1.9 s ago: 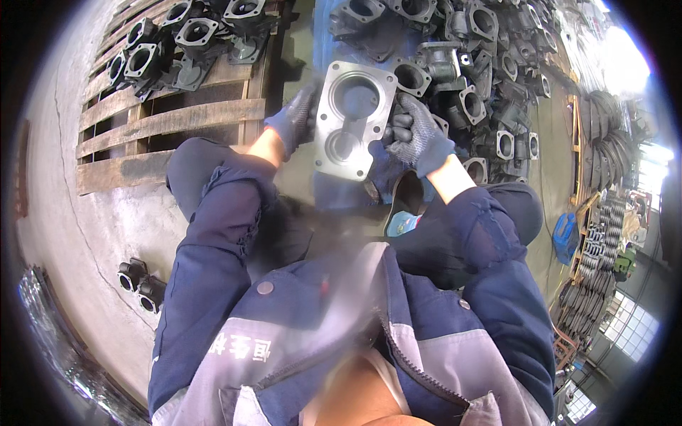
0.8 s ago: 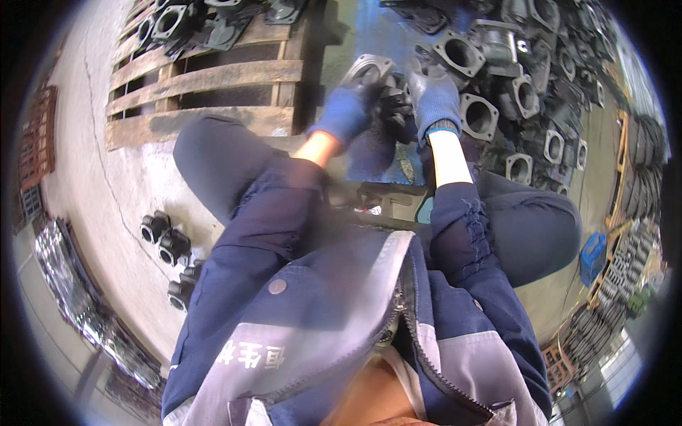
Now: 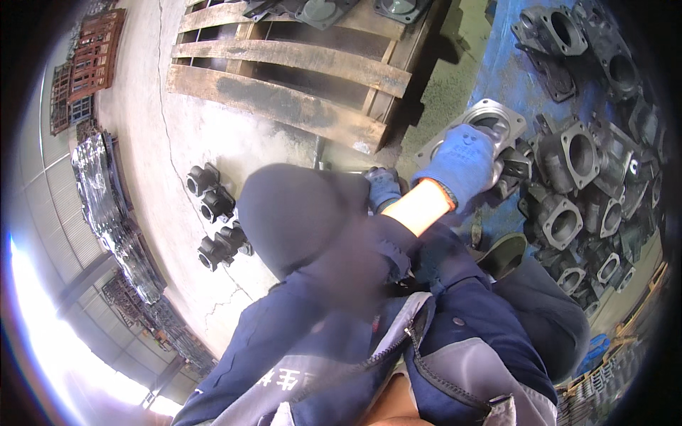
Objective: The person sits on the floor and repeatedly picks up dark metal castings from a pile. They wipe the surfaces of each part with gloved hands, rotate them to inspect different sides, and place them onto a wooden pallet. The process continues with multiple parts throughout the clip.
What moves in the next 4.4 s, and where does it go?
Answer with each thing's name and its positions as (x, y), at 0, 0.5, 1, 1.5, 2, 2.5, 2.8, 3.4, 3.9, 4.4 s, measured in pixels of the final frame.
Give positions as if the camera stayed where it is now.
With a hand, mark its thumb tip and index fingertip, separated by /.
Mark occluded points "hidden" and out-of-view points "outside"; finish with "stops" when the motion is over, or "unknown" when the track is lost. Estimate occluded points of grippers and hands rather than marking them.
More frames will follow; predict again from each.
dark metal casting with machined flange: (485, 144) (479, 152) (494, 144) (430, 84) (365, 86) (372, 86) (385, 82) (382, 83) (383, 85) (377, 84)
steel hammer: (332, 166) (333, 171) (368, 181) (419, 198) (433, 108) (367, 85) (368, 85) (373, 81) stops
left hand: (497, 166)/(492, 140) (490, 175)/(489, 162) (499, 165)/(493, 137) (402, 97)/(406, 78) (342, 95)/(349, 96) (356, 92)/(357, 79) (367, 86)/(365, 76) (363, 87)/(360, 76) (362, 86)/(362, 81) (360, 87)/(358, 82)
right hand: (370, 194)/(375, 195) (350, 179)/(355, 183) (379, 180)/(383, 186) (422, 208)/(426, 216) (435, 139)/(420, 140) (393, 108)/(387, 105) (400, 106)/(392, 107) (395, 96)/(390, 102) (396, 91)/(394, 100) (391, 95)/(396, 111)

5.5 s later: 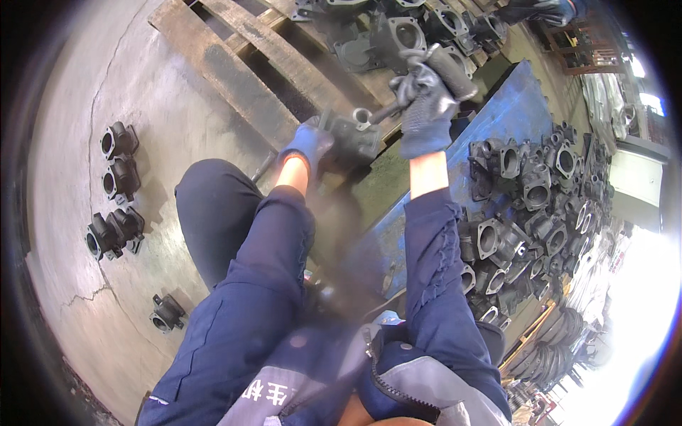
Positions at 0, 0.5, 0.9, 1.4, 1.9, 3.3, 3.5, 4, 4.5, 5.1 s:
dark metal casting with machined flange: (350, 143) (349, 143) (352, 144) (352, 142) (351, 145) (346, 120) (357, 50) (362, 4) (380, 11) (380, 11)
steel hammer: (432, 83) (388, 87) (394, 85) (406, 95) (398, 98) (418, 210) (421, 218) (423, 218) (352, 201) (336, 121)
left hand: (330, 139)/(333, 125) (326, 144)/(331, 129) (329, 140)/(333, 122) (333, 140)/(331, 112) (329, 140)/(335, 127) (319, 113)/(323, 108) (323, 47)/(330, 46) (363, 29)/(371, 9) (339, 3)/outside (342, 21)/(337, 6)
right hand: (417, 64)/(407, 53) (370, 87)/(366, 76) (375, 80)/(371, 68) (385, 80)/(376, 73) (365, 93)/(360, 90) (397, 196)/(400, 192) (401, 202)/(404, 196) (403, 202)/(405, 196) (337, 207)/(340, 201) (303, 139)/(311, 139)

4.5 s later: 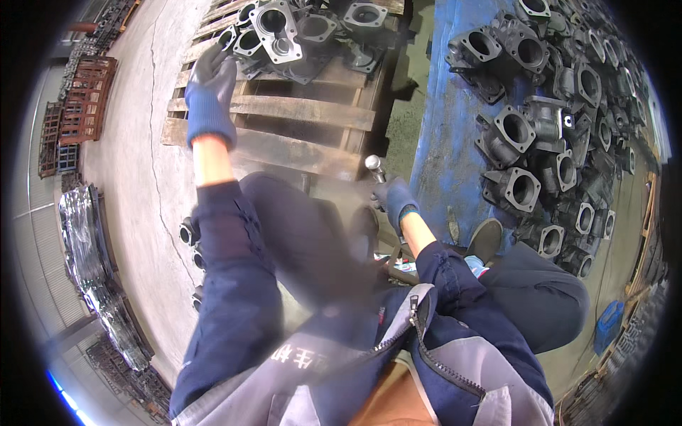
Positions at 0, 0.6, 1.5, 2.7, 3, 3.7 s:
steel hammer: (378, 174) (329, 122) hidden (323, 126) stops
dark metal casting with machined flange: (506, 136) (506, 136) (501, 134) (442, 161) (430, 172) (440, 174)
left hand: (232, 64)/(221, 52) (242, 70)/(236, 63) (370, 67)/(365, 50) (393, 118)/(387, 108) (402, 167)/(398, 164) (406, 176)/(408, 166)
right hand: (376, 186)/(378, 181) (319, 151)/(327, 148) (486, 131)/(495, 129) (433, 166)/(434, 162) (417, 195)/(421, 181) (463, 177)/(462, 178)

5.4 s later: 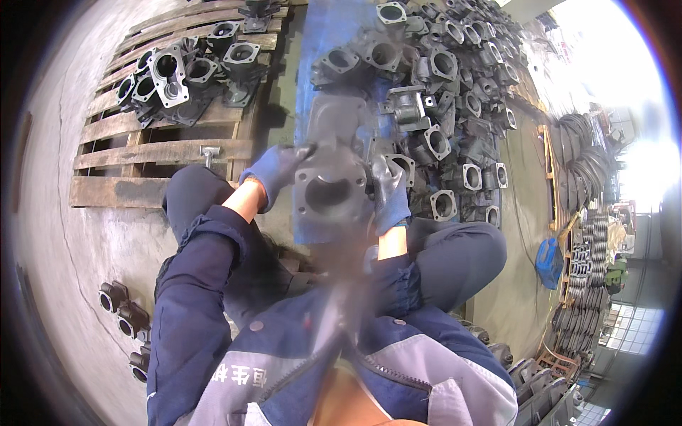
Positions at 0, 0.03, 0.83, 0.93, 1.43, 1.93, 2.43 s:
dark metal casting with machined flange: (335, 170) (335, 169) (351, 159) (346, 158) (348, 158) (360, 156) (353, 151)
left hand: (312, 156)/(307, 156) (311, 161)/(308, 155) (322, 146)/(319, 156) (321, 148)/(324, 153) (322, 147)/(325, 152) (323, 136)/(320, 159) (319, 137)/(314, 146)
right hand: (370, 161)/(373, 161) (369, 162)/(374, 160) (393, 156)/(389, 152) (386, 156)/(391, 151) (394, 152)/(396, 154) (408, 159)/(393, 151) (402, 156)/(386, 149)

